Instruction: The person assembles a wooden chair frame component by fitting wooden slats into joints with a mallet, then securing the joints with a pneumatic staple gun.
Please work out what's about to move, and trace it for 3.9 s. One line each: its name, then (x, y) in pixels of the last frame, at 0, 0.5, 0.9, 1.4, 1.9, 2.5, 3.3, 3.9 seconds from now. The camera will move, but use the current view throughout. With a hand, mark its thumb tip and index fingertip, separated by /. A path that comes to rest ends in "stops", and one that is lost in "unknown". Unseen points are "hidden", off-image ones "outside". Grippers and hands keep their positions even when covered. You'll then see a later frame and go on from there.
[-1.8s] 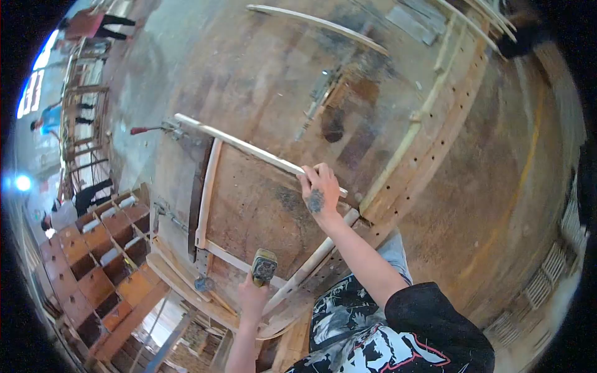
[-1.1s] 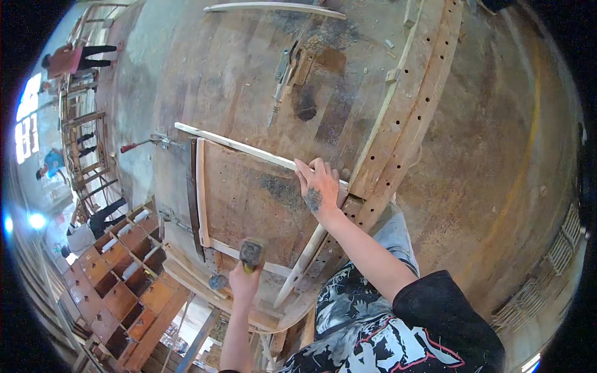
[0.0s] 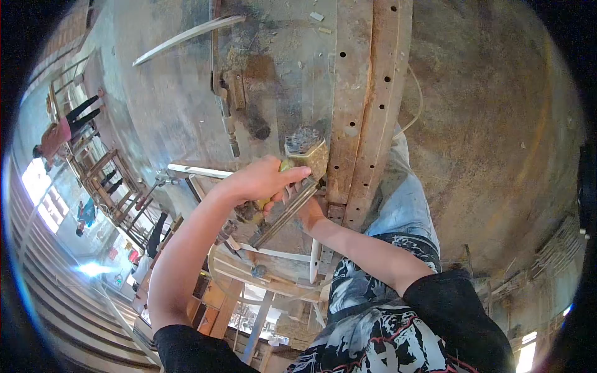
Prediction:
yellow pneumatic staple gun: (291, 179) (162, 176) (164, 177) (174, 172) (196, 222) (282, 276) (288, 275) (288, 275)
thin curved wooden slat: (229, 174) (242, 179) (233, 181) (235, 183) (231, 182) (228, 161) (236, 131) (228, 144)
metal toggle clamp with red handle: (204, 231) (204, 231) (204, 231) (204, 231) (204, 231) (204, 231) (197, 243) (193, 255)
left hand: (308, 174)/(281, 194) (159, 162)/(162, 181) (162, 167)/(158, 186) (174, 163)/(164, 181) (184, 233)/(190, 237) (285, 286)/(273, 285) (196, 263)/(201, 252) (258, 281)/(260, 275)
right hand: (292, 200)/(279, 183) (265, 188)/(248, 171) (252, 185)/(228, 173) (254, 188)/(227, 175) (247, 188)/(228, 178) (272, 205)/(253, 178) (285, 205)/(280, 173) (279, 210)/(276, 192)

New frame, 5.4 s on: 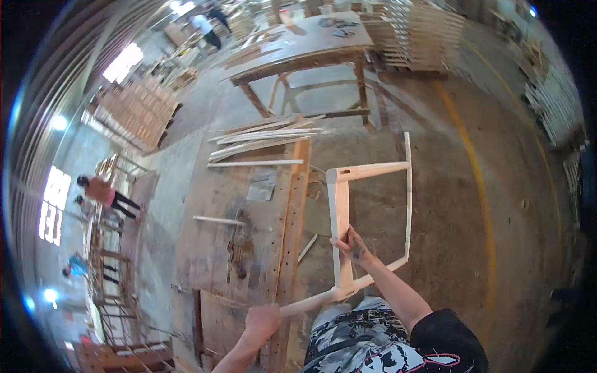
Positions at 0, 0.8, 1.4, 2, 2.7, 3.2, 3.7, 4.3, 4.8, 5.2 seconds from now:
thin curved wooden slat: (409, 198) (360, 196) (350, 198) stops
wooden chair side frame: (342, 228) (340, 191) (334, 196) (338, 206) stops
left hand: (284, 319)/(274, 313) (332, 209)/(331, 210) (324, 214)/(323, 209) (364, 347)/(358, 350) outside unknown
right hand: (332, 240)/(339, 224) (408, 354)/(407, 352) (443, 313)/(449, 309) (434, 240)/(432, 239) (354, 366)/(352, 363) outside unknown

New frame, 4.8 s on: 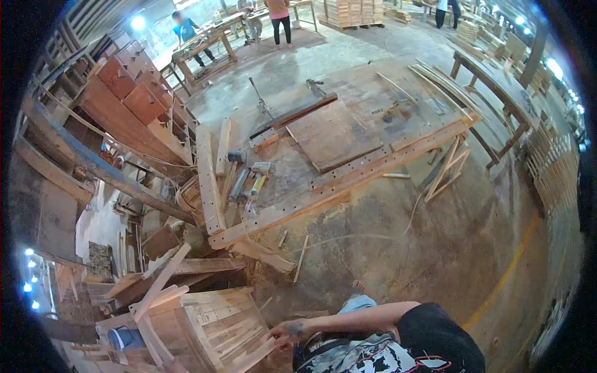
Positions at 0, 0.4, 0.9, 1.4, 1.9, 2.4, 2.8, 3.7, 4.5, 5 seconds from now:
wooden chair side frame: (168, 359) (214, 259) (314, 141) (303, 143) (296, 149) (294, 154) stops
dark curved wooden bar: (293, 114) (293, 114) (293, 114) (293, 114) (293, 114) (293, 114) (293, 118) (294, 114) (303, 98) (303, 91)
left hand: (201, 329)/(195, 332) (228, 266)/(217, 273) (326, 141)/(312, 149) (315, 142)/(305, 149) (304, 145)/(293, 146) (301, 149)/(288, 151) (301, 151)/(288, 152) (299, 149)/(288, 151) (300, 92)/(291, 87) (312, 92)/(304, 88)
right hand: (274, 346)/(269, 343) (366, 235)/(359, 231) (430, 135)/(431, 136) (401, 132)/(402, 133) (386, 133)/(386, 134) (365, 111)/(365, 109) (332, 88)/(333, 86) (360, 127)/(369, 124) stops

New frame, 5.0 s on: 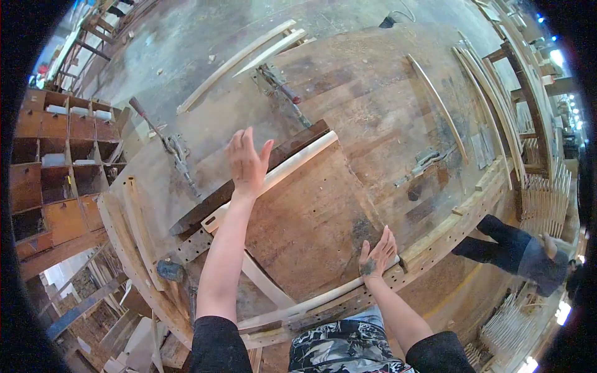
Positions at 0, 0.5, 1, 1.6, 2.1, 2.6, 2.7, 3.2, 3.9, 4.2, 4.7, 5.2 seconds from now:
rubber mallet with wooden handle: (172, 274) (172, 274) (172, 274) (172, 274) (172, 274) (172, 274) (172, 274) (172, 274) (173, 273) (166, 264) (388, 159) (346, 160)
metal toggle clamp with red handle: (277, 85) (287, 75) (279, 88) stops
dark curved wooden bar: (250, 171) (297, 149) (260, 170) (250, 176) (244, 163) stops
left hand: (272, 140)/(251, 127) (225, 20)/(229, 21) (290, 133)/(272, 119) (292, 150)/(277, 146) (131, 116)/(138, 127) (112, 103)/(134, 102) (123, 114)/(141, 121) (160, 149)/(172, 163) (180, 290)/(175, 290) (170, 289)/(165, 289) (379, 179)/(367, 163) (337, 194)/(333, 176)
right hand: (366, 241)/(388, 227) (364, 231)/(385, 215) (364, 232)/(385, 214) (365, 231)/(385, 215) (364, 230)/(382, 215) (363, 230)/(382, 214) (363, 231)/(381, 214) (364, 231)/(383, 215) (362, 231)/(380, 216) (364, 233)/(383, 217) (369, 234)/(391, 218) (370, 235)/(392, 219)

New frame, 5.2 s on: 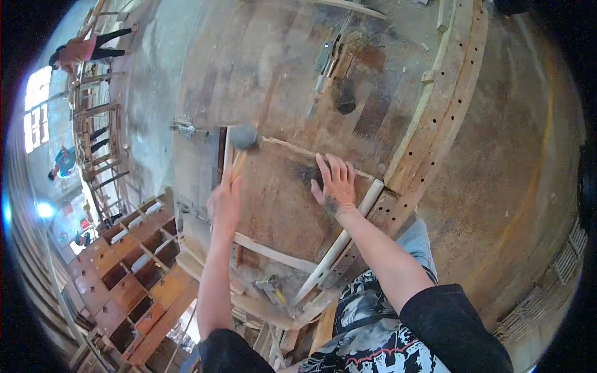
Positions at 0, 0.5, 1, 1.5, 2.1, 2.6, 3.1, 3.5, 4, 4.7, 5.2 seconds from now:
yellow pneumatic staple gun: (273, 292) (273, 292) (273, 292) (240, 276) (235, 254) (235, 256) (250, 281) (291, 286) (292, 284) (287, 284) (303, 261)
rubber mallet with wooden handle: (243, 143) (215, 278) (225, 277) stops
left hand: (239, 182)/(230, 170) (228, 286)/(231, 288) (276, 291)/(260, 291) (243, 291)/(228, 280) (240, 271)/(227, 255) (239, 271)/(228, 259) (256, 284)/(258, 291) (285, 287)/(290, 299) (288, 286)/(290, 293) (285, 288)/(287, 294) (301, 276)/(294, 272)
right hand: (317, 182)/(322, 155) (310, 182)/(310, 160) (309, 182)/(307, 161) (312, 182)/(311, 160) (313, 182)/(313, 158) (312, 182)/(313, 158) (312, 182)/(314, 159) (312, 182)/(313, 159) (313, 182)/(313, 161) (311, 183)/(313, 160) (307, 184)/(307, 159)

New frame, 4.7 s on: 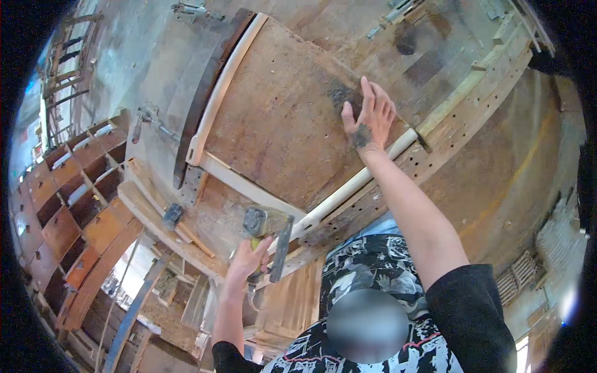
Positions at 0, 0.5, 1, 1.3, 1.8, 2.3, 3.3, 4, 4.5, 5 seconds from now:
yellow pneumatic staple gun: (266, 234) (303, 203) (317, 196) (322, 188) (307, 184) (311, 190) (304, 190) (352, 118) (461, 94) (455, 96)
thin curved wooden slat: hidden hidden hidden hidden hidden hidden (328, 39) (328, 53) stops
left hand: (269, 239)/(268, 247) (310, 221)/(291, 216) (332, 208)/(313, 213) (347, 198)/(328, 207) (338, 185)/(317, 195) (333, 193)/(315, 207) (323, 203)/(303, 207) (375, 117)/(364, 141) (469, 99)/(461, 99) (464, 103)/(454, 101)
right hand: (348, 105)/(367, 78) (344, 104)/(364, 73) (369, 101)/(374, 70) (509, 21)/(503, 13) unknown

